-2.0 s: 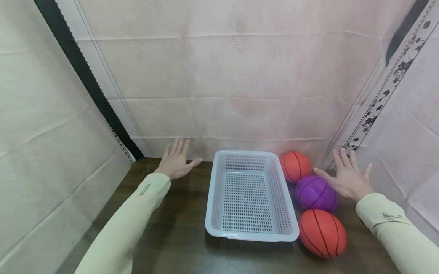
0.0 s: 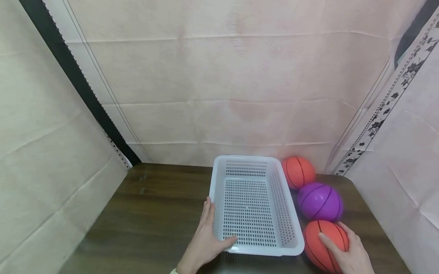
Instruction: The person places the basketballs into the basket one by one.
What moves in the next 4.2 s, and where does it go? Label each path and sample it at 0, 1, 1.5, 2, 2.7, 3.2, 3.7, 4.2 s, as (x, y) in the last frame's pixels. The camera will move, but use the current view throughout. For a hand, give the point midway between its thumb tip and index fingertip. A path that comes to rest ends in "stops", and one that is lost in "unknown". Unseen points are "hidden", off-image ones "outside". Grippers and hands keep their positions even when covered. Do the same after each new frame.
orange mini basketball: (327, 245) (339, 235) (331, 223) (315, 217) (285, 212) (271, 215) (266, 221) (265, 225)
right hand: (333, 228) (349, 218) (337, 208) (316, 201) (283, 200) (266, 206) (255, 215) (255, 215)

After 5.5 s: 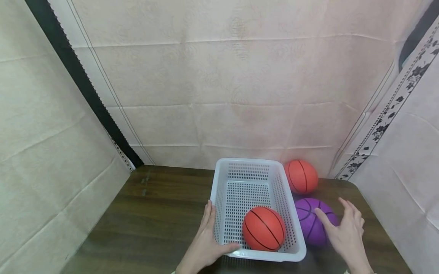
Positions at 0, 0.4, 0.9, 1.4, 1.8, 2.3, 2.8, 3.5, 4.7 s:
purple mini basketball: (315, 221) (315, 221) (315, 222) (315, 222) (316, 222) (322, 218) (325, 204) (316, 196) (288, 187)
right hand: (328, 204) (327, 207) (322, 209) (323, 210) (325, 210) (335, 206) (335, 192) (324, 181) (288, 176)

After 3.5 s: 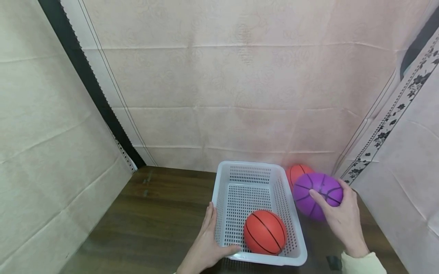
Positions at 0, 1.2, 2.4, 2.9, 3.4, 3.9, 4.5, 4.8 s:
purple mini basketball: (318, 197) (291, 188) (262, 186) stops
right hand: (325, 185) (290, 179) (307, 182) (317, 181) (318, 181) (317, 180) (310, 175) (311, 176)

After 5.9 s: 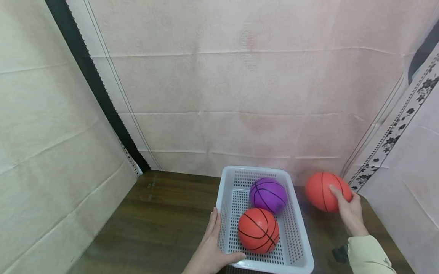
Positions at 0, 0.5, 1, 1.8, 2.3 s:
orange mini basketball: (328, 192) (327, 197) (316, 205) (277, 210) (278, 212)
right hand: (340, 189) (339, 189) (324, 193) (285, 204) (288, 204)

